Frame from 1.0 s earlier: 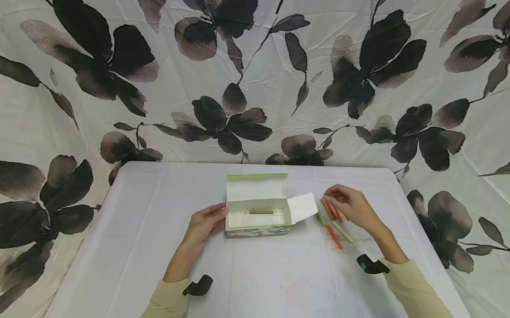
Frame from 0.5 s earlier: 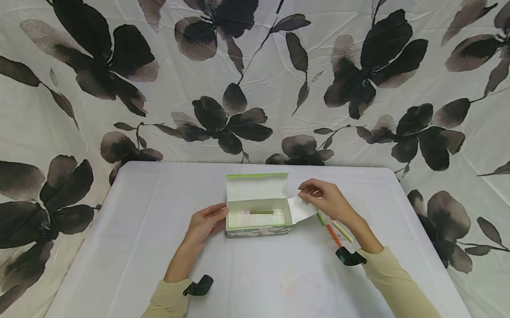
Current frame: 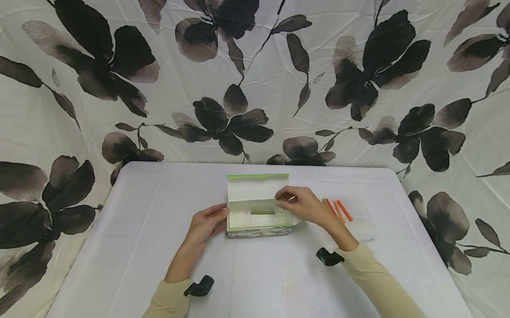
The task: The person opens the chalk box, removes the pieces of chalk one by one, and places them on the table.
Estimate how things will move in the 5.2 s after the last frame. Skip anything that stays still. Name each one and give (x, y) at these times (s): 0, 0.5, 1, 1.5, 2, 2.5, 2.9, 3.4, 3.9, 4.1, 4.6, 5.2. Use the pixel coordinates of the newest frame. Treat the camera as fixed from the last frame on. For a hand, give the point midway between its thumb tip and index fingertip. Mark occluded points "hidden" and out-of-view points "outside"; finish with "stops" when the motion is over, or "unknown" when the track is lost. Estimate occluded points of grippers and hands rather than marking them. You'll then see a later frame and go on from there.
olive green chalk stick: (263, 212) (263, 212) (259, 210) (260, 213) (258, 214) (257, 216) (267, 218) (268, 216) (277, 202) (288, 197) (315, 193) (337, 207)
right hand: (269, 201) (258, 211) (254, 214) (257, 213) (257, 213) (257, 215) (262, 215) (261, 218) (271, 206) (280, 201) (306, 196) (329, 208)

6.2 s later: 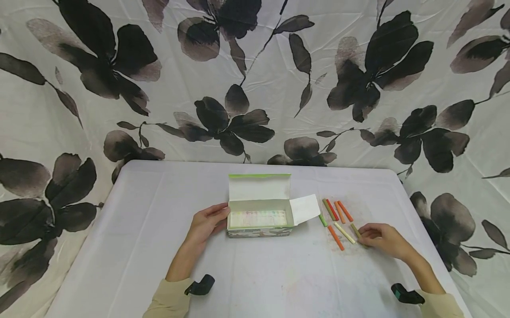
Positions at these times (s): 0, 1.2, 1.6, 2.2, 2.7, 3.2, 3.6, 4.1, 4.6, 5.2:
green chalk stick: hidden hidden hidden hidden hidden hidden hidden (250, 224) (263, 211) (284, 195)
right hand: (348, 236) (325, 200) (306, 192) (273, 201) (254, 212) (244, 222) (246, 226) (247, 224) (259, 213) (279, 198)

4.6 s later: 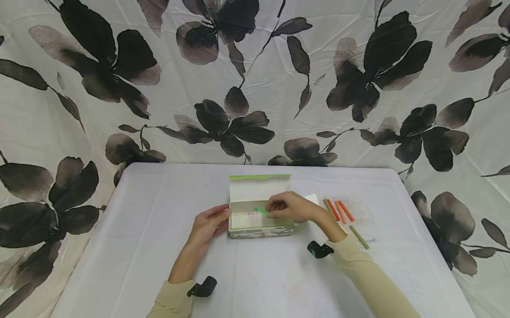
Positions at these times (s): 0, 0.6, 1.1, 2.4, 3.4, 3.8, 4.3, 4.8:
green chalk stick: (264, 212) (284, 196) (308, 189) (357, 214) (362, 232) stops
right hand: (260, 213) (279, 199) (302, 193) (349, 214) (352, 226) (347, 213) (335, 200) (316, 189)

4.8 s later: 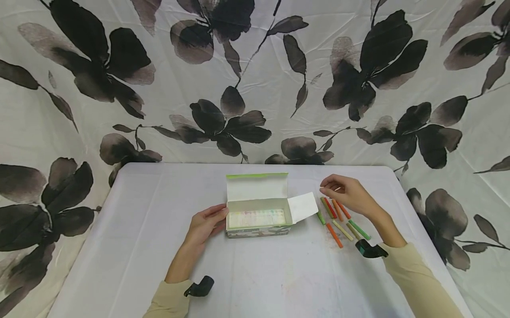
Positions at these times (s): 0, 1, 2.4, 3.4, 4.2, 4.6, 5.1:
light green chalk stick: hidden hidden hidden (252, 218) (283, 194) (302, 188) (325, 189)
right hand: (312, 189) (263, 204) (245, 228) (253, 219) (282, 199) (299, 194) (322, 195)

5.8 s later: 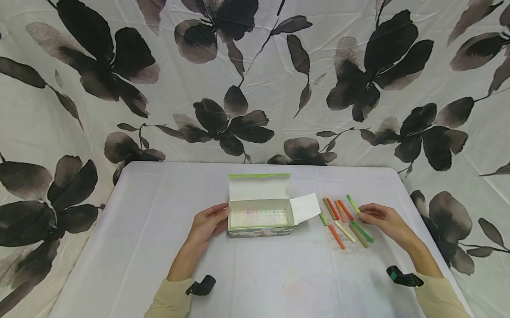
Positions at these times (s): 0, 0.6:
light green chalk stick: (354, 205) (364, 223)
right hand: (349, 211) (358, 227)

